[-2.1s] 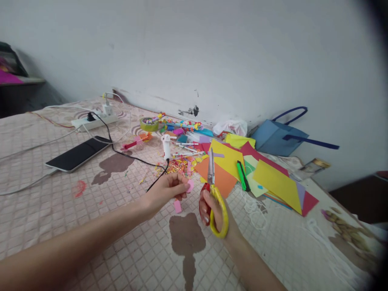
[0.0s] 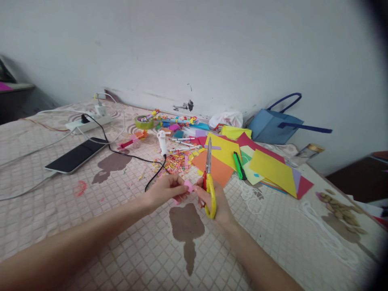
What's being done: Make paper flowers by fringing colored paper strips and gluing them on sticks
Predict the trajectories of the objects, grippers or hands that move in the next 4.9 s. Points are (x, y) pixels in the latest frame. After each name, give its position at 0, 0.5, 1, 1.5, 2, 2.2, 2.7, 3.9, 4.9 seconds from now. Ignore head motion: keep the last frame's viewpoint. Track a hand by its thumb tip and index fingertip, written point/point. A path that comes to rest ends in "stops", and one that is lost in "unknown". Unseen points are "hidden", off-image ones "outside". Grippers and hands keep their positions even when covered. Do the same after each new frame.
scissors with yellow and red handles: (208, 175) (209, 175) (213, 172) (214, 171) (216, 169) (214, 170) (215, 172) (201, 167) (191, 184)
small pink paper flower cutout: (189, 187) (186, 181) (184, 181) (173, 197) (176, 196) (175, 182) (175, 158) (175, 165) (172, 155)
left hand: (193, 188)/(186, 191) (190, 182)/(182, 186) (190, 182)/(181, 185) (174, 196)/(171, 203) (175, 197)/(171, 206) (177, 180)/(174, 186) (175, 157)/(173, 161) (177, 163)/(173, 169) (173, 153)/(174, 158)
right hand: (193, 185)/(199, 187) (195, 183)/(197, 188) (204, 176)/(199, 187) (212, 174)/(204, 181) (216, 173)/(205, 180) (215, 173)/(205, 180) (213, 174)/(205, 180) (193, 171)/(194, 179) (184, 190)/(193, 198)

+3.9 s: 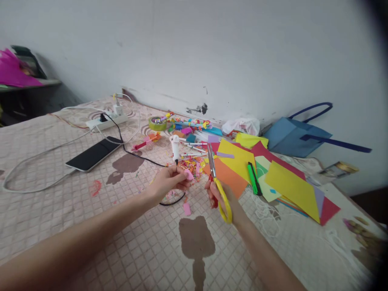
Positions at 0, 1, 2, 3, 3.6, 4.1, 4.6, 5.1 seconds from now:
scissors with yellow and red handles: (215, 179) (205, 196) stops
small pink paper flower cutout: (189, 175) (187, 164) (188, 165) (187, 165) (185, 165) (184, 166) stops
left hand: (191, 173)/(186, 178) (189, 163)/(189, 168) (189, 164)/(190, 168) (186, 163)/(186, 167) (186, 163)/(185, 168) stops
right hand: (207, 183)/(207, 190) (197, 203)/(206, 212) (198, 203)/(206, 211) (198, 206)/(207, 212) (199, 208)/(210, 213) stops

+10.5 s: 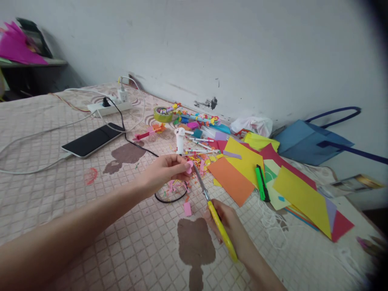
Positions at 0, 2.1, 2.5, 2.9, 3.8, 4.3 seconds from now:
scissors with yellow and red handles: (209, 201) hidden (206, 205) (205, 207) (205, 208) (216, 196)
small pink paper flower cutout: (189, 167) (186, 167) (183, 168) (180, 169) (179, 171) (183, 168)
left hand: (193, 166)/(189, 170) (190, 165)/(186, 168) (187, 168)/(183, 167) (185, 168)/(180, 170) (184, 170)/(180, 172) (189, 169)/(184, 172)

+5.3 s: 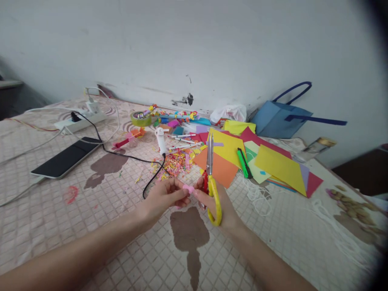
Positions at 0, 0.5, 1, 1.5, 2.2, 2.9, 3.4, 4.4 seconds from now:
scissors with yellow and red handles: (210, 176) (205, 178) (195, 190) (195, 189) (197, 190) (196, 189) (199, 180) (194, 189)
small pink paper flower cutout: (189, 189) (180, 180) (170, 164) (170, 165) (171, 165) (170, 164) (177, 174) (174, 171)
left hand: (192, 189)/(187, 191) (185, 179)/(181, 185) (172, 164)/(171, 169) (173, 164)/(170, 170) (173, 164)/(170, 170) (173, 164)/(169, 169) (180, 173)/(175, 178) (176, 168)/(173, 174)
right hand: (192, 190)/(198, 188) (196, 185)/(199, 196) (186, 200)/(197, 206) (191, 194)/(201, 206) (190, 199)/(202, 207) (192, 198)/(202, 206) (190, 194)/(194, 198) (186, 197)/(194, 206)

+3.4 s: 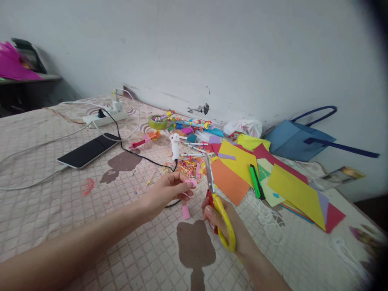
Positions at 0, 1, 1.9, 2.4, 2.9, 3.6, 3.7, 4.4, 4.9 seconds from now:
scissors with yellow and red handles: (213, 193) (207, 201) (204, 204) (204, 204) (212, 194) (216, 192) (214, 193) (220, 190) (220, 189)
small pink paper flower cutout: (192, 184) (189, 180) (184, 173) (184, 173) (190, 183) (199, 200) (200, 201) (199, 205) (185, 183)
left hand: (195, 183)/(189, 187) (192, 178)/(188, 182) (187, 172)/(184, 177) (187, 172)/(185, 176) (193, 181)/(188, 185) (200, 192)/(196, 197) (202, 198)/(197, 199) (197, 205)/(199, 196) (181, 182)/(181, 171)
right hand: (203, 207)/(205, 211) (198, 209)/(205, 220) (196, 211)/(204, 221) (196, 214)/(205, 222) (205, 200)/(209, 213) (199, 204)/(207, 200) (199, 203)/(207, 200) (203, 201)/(208, 202) (204, 201)/(209, 201)

